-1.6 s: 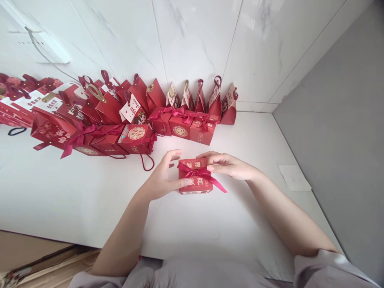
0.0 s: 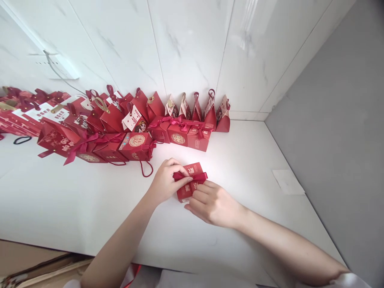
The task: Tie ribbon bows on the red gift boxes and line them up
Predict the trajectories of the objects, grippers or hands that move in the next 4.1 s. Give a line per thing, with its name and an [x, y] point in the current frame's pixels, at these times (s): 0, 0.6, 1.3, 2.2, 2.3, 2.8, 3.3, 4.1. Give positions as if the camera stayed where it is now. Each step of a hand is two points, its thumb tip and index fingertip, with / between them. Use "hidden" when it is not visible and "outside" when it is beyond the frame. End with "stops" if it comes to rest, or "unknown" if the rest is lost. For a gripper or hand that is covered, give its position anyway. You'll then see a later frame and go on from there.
red gift box with bow and white double-happiness panel: [190, 181] [192, 182] [196, 185] [176, 160] [174, 160] [169, 154] [171, 154] [172, 152]
left hand: [191, 176]/[188, 177] [193, 188]/[182, 161] [194, 207]/[183, 167] [162, 154]/[175, 151] [159, 154]/[172, 151] [154, 154]/[165, 149] [162, 158]/[168, 151] [151, 152]/[167, 146]
right hand: [187, 204]/[196, 206] [191, 234]/[198, 233] [198, 222]/[195, 217] [188, 165]/[193, 150] [186, 164]/[190, 151] [178, 166]/[182, 149] [175, 173]/[188, 149] [186, 163]/[193, 148]

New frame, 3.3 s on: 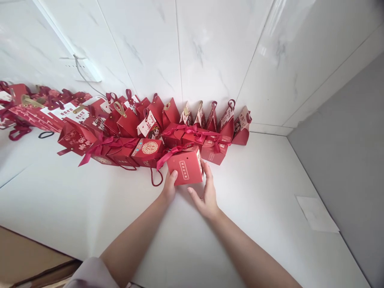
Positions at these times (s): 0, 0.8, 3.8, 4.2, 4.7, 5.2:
red gift box with bow and white double-happiness panel: [185, 166] [186, 163] [186, 162] [193, 156] [197, 163] [195, 159]
left hand: [175, 170]/[181, 161] [164, 162]/[181, 156] [175, 166]/[181, 161] [171, 174]/[178, 154] [191, 180]/[187, 161] [185, 175]/[181, 158]
right hand: [188, 188]/[205, 163] [201, 178]/[210, 162] [202, 173]/[207, 157] [210, 167]/[202, 160] [214, 166]/[202, 163] [215, 167]/[202, 164]

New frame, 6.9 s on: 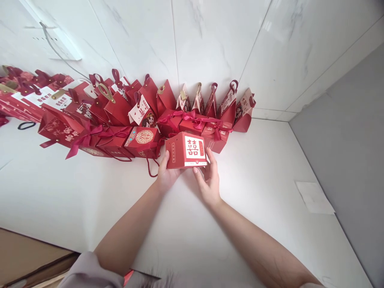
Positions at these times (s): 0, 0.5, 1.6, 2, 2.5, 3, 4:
red gift box with bow and white double-happiness panel: [186, 151] [192, 153] [184, 151] [185, 152] [188, 158] [195, 164] [187, 172]
left hand: [167, 150]/[185, 144] [177, 152]/[185, 147] [168, 148]/[188, 148] [169, 149]/[187, 149] [176, 158]/[180, 145] [181, 167]/[186, 148] unknown
right hand: [197, 169]/[208, 149] [201, 166]/[204, 148] [191, 170]/[205, 149] [193, 169]/[205, 149] [213, 166]/[211, 150] [215, 160]/[211, 147] [208, 162]/[210, 153]

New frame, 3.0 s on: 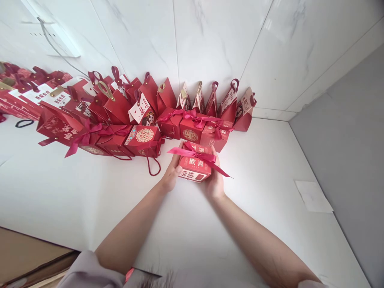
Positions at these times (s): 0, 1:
red gift box with bow and white double-happiness panel: [195, 162] [188, 171]
right hand: [216, 159]/[212, 146] [208, 161]/[210, 152]

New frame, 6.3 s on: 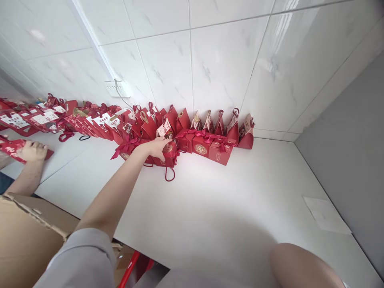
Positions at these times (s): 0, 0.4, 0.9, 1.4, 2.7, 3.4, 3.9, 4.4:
red gift box with bow, gold medallion and cord handle: [166, 153] [189, 169] [196, 177] [197, 177] [201, 180] stops
left hand: [166, 163]/[172, 139] [189, 179]/[179, 152] [176, 174]/[176, 167] [183, 167]/[177, 180] [190, 185]/[182, 192] [190, 185]/[187, 195] [191, 189]/[188, 195] [191, 184]/[191, 194]

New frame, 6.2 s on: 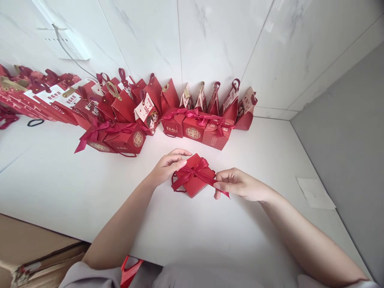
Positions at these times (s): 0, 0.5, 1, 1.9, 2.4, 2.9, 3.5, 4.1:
red gift box with bow, gold medallion and cord handle: [195, 175] [192, 177] [192, 178] [194, 179] [191, 181] [192, 182] [192, 180] [193, 179]
left hand: [186, 161]/[185, 172] [185, 160]/[180, 172] [184, 161]/[181, 173] [184, 163]/[178, 175] [183, 163]/[182, 176] [185, 166]/[181, 179] [185, 164]/[177, 175] [180, 157]/[184, 174]
right hand: [215, 185]/[219, 196] [211, 181]/[212, 196] [205, 191]/[212, 202] [201, 197]/[207, 206] [213, 196]/[210, 206] [215, 199]/[215, 206] [225, 194]/[231, 200] [186, 210]/[175, 200]

